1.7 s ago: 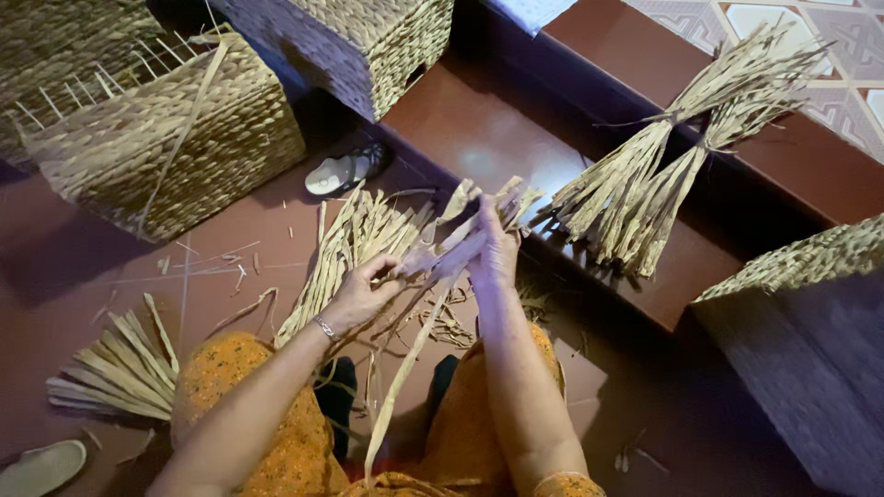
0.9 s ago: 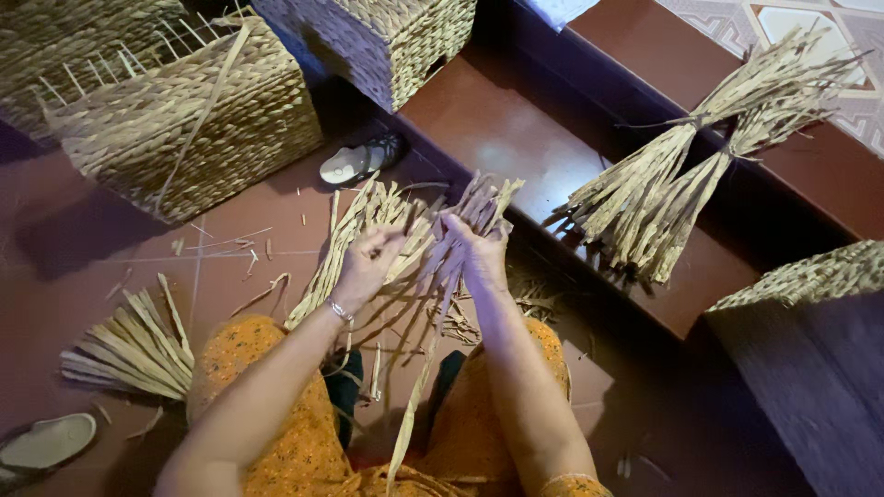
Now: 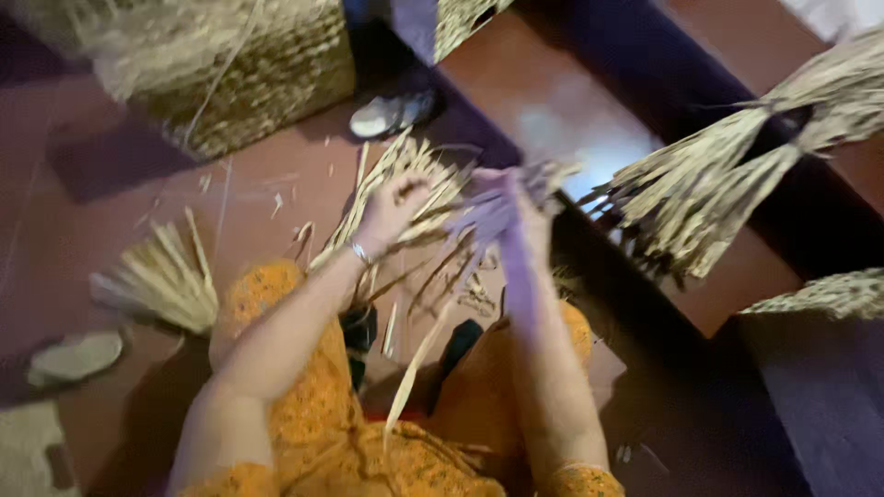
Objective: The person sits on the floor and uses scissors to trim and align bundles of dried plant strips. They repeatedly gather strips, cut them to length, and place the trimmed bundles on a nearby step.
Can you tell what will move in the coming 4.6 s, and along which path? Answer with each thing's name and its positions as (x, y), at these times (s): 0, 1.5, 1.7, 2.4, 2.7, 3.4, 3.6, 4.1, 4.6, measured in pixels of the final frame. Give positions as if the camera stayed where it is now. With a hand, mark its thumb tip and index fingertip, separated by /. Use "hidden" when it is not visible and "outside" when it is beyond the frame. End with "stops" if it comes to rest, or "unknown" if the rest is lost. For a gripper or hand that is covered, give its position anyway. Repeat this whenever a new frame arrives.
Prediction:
bundle of long dried plant strips: (477, 224) (598, 304) (596, 302) (528, 242) (516, 213) (523, 242) (532, 244) (506, 233) (500, 226)
single dried plant strip: hidden hidden hidden (386, 147) (419, 130) (480, 213) (494, 231) (477, 202) (460, 193)
left hand: (429, 192)/(432, 180) (322, 253)/(318, 244) (342, 234)/(341, 232) (377, 156)/(377, 159) (405, 149)/(406, 146) (435, 246)/(443, 241) (445, 263)/(455, 249) (460, 235)/(462, 200) (460, 210)/(468, 211)
right hand: (512, 174)/(499, 173) (730, 252)/(707, 256) (706, 210)/(687, 216) (570, 134)/(565, 137) (548, 131)/(535, 128) (593, 178)/(584, 172) (600, 185)/(595, 183) (528, 178)/(527, 169) (510, 177)/(509, 171)

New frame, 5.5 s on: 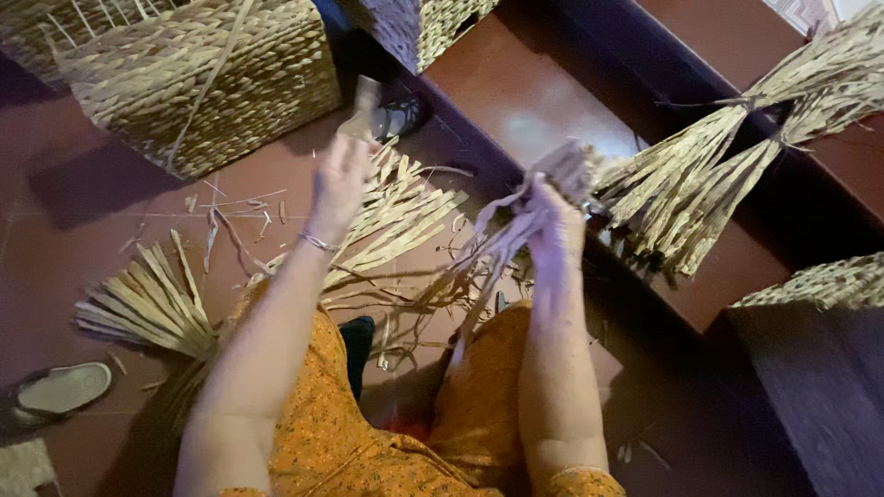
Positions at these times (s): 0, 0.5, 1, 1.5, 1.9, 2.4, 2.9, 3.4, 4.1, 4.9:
bundle of long dried plant strips: (508, 237) (464, 237) (467, 244) (452, 240) (431, 258) stops
single dried plant strip: (356, 131) (452, 180) hidden hidden hidden hidden hidden hidden hidden hidden
left hand: (363, 143)/(374, 149) (448, 197)/(450, 195) (464, 235)/(463, 194) (461, 244)/(459, 238) (459, 265)/(449, 243) (462, 243)/(459, 240) (456, 234)/(461, 233) (460, 234)/(465, 220) (458, 218)/(464, 203) (456, 220)/(461, 207)
right hand: (537, 179)/(542, 173) (466, 182)/(470, 170) (474, 181)/(465, 163) (456, 197)/(453, 173) (589, 186)/(553, 143) (523, 194)/(520, 173) (492, 204)/(490, 207) (509, 189)/(497, 186) (471, 213)/(472, 194) (466, 208)/(471, 203)

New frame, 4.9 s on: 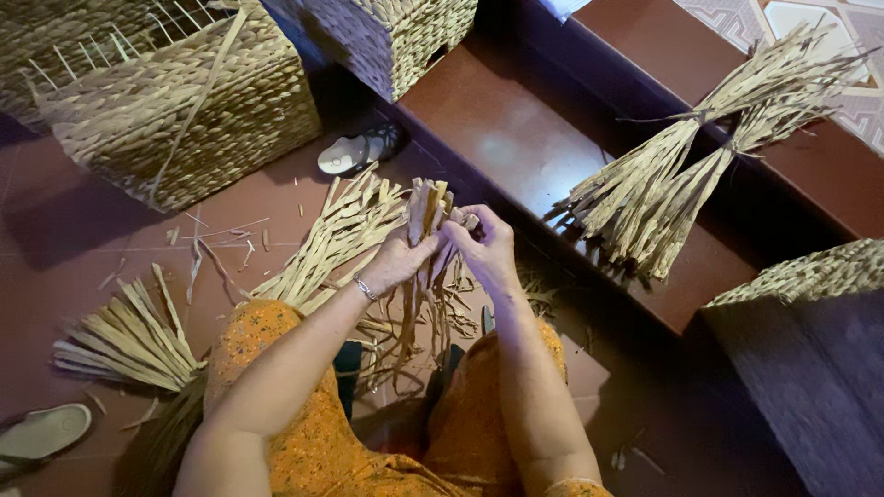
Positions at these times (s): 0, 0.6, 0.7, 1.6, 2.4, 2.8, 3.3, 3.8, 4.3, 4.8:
bundle of long dried plant strips: (423, 269) (416, 264) (415, 266) (415, 265) (428, 277) (429, 285) (399, 246) (349, 240) (342, 221) (344, 232)
left hand: (440, 236)/(444, 224) (433, 228)/(437, 218) (432, 228)/(436, 218) (437, 229)/(440, 217) (449, 251)/(446, 256) (454, 271)/(444, 275) (410, 190)/(405, 207) (272, 141)/(294, 172) (217, 150)/(242, 169) (187, 173)/(209, 185)
right hand: (448, 223)/(453, 218) (453, 222)/(456, 222) (453, 221)/(455, 220) (452, 224)/(453, 218) (450, 225)/(452, 220) (454, 220)/(458, 210) (377, 280)/(392, 226) (379, 290)/(378, 272) (430, 263)/(455, 258) (445, 265)/(455, 253)

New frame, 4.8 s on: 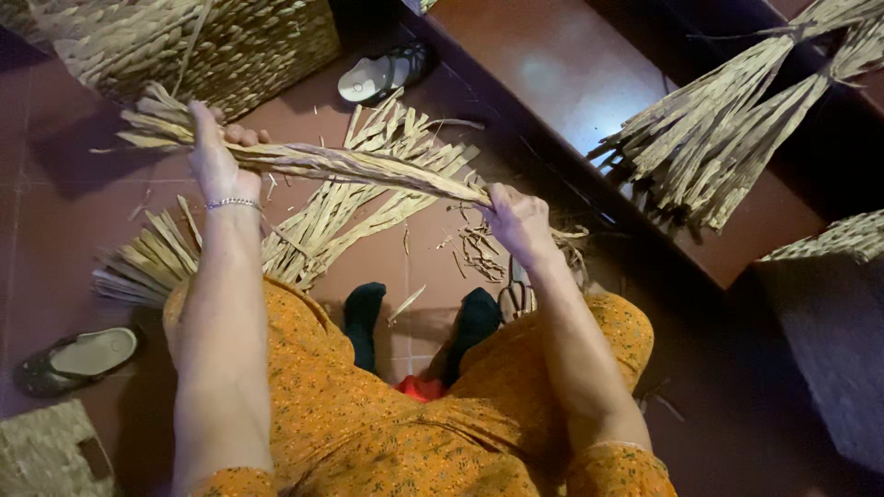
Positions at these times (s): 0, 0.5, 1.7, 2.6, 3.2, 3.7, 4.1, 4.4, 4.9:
bundle of long dried plant strips: (366, 168) (451, 235) (623, 424) stops
black scissors: (518, 287) (518, 287) (530, 285) (543, 252) (653, 171) (654, 187) (562, 204) (534, 187) (512, 192)
small bunch of uneven dried strips: hidden hidden (442, 143) (432, 105) (426, 106) (429, 118) (447, 128) (454, 134) (462, 146)
left hand: (189, 96)/(216, 112) (360, 187)/(322, 125) (447, 150)/(436, 145) (432, 115)/(430, 113) (418, 124)/(421, 118) (426, 134)/(420, 112) (436, 149)/(430, 119) (442, 155)/(440, 130) (452, 166)/(451, 139)
right hand: (476, 206)/(489, 193) (468, 231)/(464, 226) (525, 276)/(524, 275) (518, 239)/(526, 238) (610, 172)/(604, 148) (604, 173)/(610, 157) (514, 190)/(530, 153) (486, 197)/(519, 151) (475, 205)/(500, 164)

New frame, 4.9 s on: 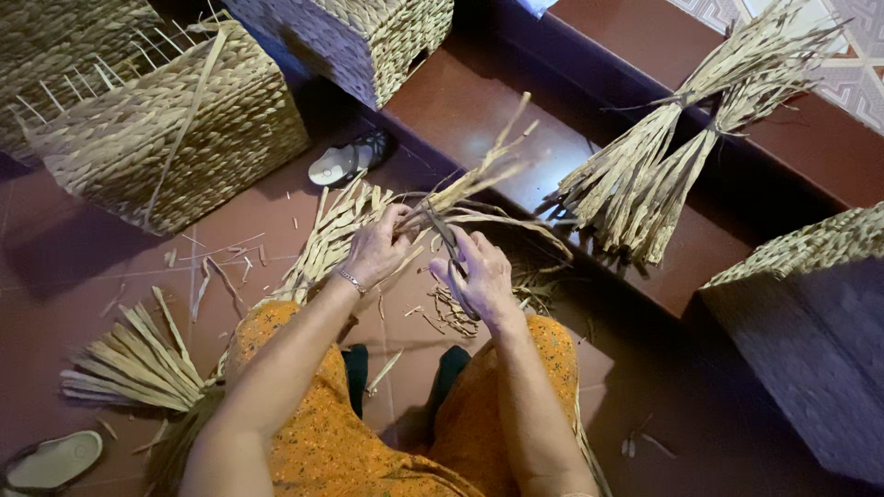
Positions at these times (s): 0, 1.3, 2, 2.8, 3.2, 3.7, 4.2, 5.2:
black scissors: (450, 248) (457, 248) (475, 241) (479, 243) (479, 240) (484, 244) (486, 241) (518, 244)
small bunch of uneven dried strips: (418, 215) (426, 219) (417, 216) (418, 222) (418, 221) (418, 228) (419, 230) (422, 238)
left hand: (412, 233)/(409, 210) (414, 238)/(415, 209) (406, 224)/(407, 216) (413, 232)/(414, 227) (411, 225)/(417, 224) (413, 236)/(419, 234) (413, 239)/(423, 220) (404, 248)/(418, 228)
right hand: (433, 264)/(451, 227) (445, 245)/(451, 231) (466, 234)/(466, 221) (469, 237)/(468, 228) (472, 232)/(468, 225) (476, 233)/(470, 250) (487, 233)/(468, 241) (523, 229)/(498, 236)

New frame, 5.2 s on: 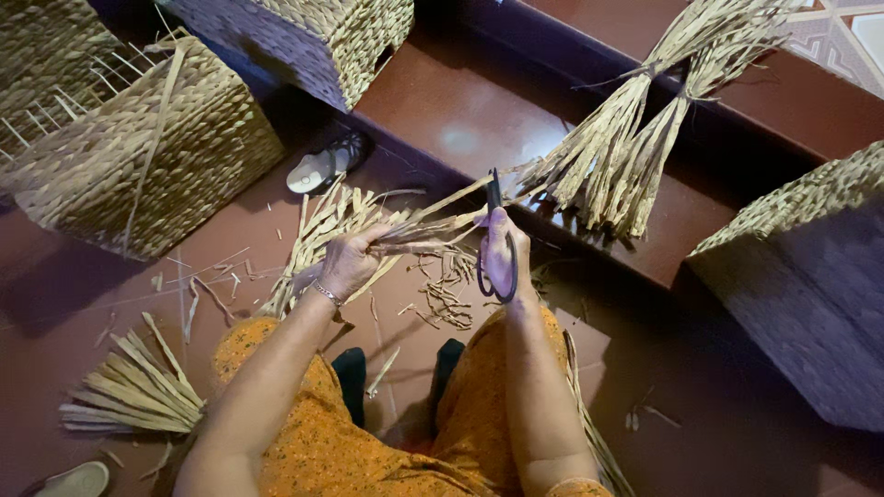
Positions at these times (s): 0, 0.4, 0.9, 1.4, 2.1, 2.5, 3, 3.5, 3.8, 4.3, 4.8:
black scissors: (496, 228) (509, 223) (509, 227) (494, 231) (485, 238) (434, 255) (493, 243) (491, 231) (467, 246) (452, 251) (466, 236)
small bunch of uneven dried strips: (401, 232) (381, 221) (371, 210) (370, 214) (348, 204) (348, 206) (331, 202) (306, 216) (296, 217) (303, 216) (314, 217)
left hand: (384, 244)/(396, 222) (377, 228)/(382, 211) (364, 222)/(366, 210) (361, 228)/(366, 216) (352, 210)/(357, 215) (354, 212)/(361, 215) (332, 207)/(337, 202) (315, 218)/(315, 225) (317, 222)/(310, 225) (322, 225)/(316, 215) (330, 233)/(329, 225)
right hand: (498, 212)/(476, 222) (525, 211)/(491, 203) (511, 215)/(491, 207) (490, 219)/(479, 217) (487, 224)/(463, 224) (444, 229)/(412, 252) (518, 225)/(479, 222) (508, 214)/(476, 207) (468, 224)/(445, 239) (473, 221)/(417, 244) (467, 227)/(449, 219)

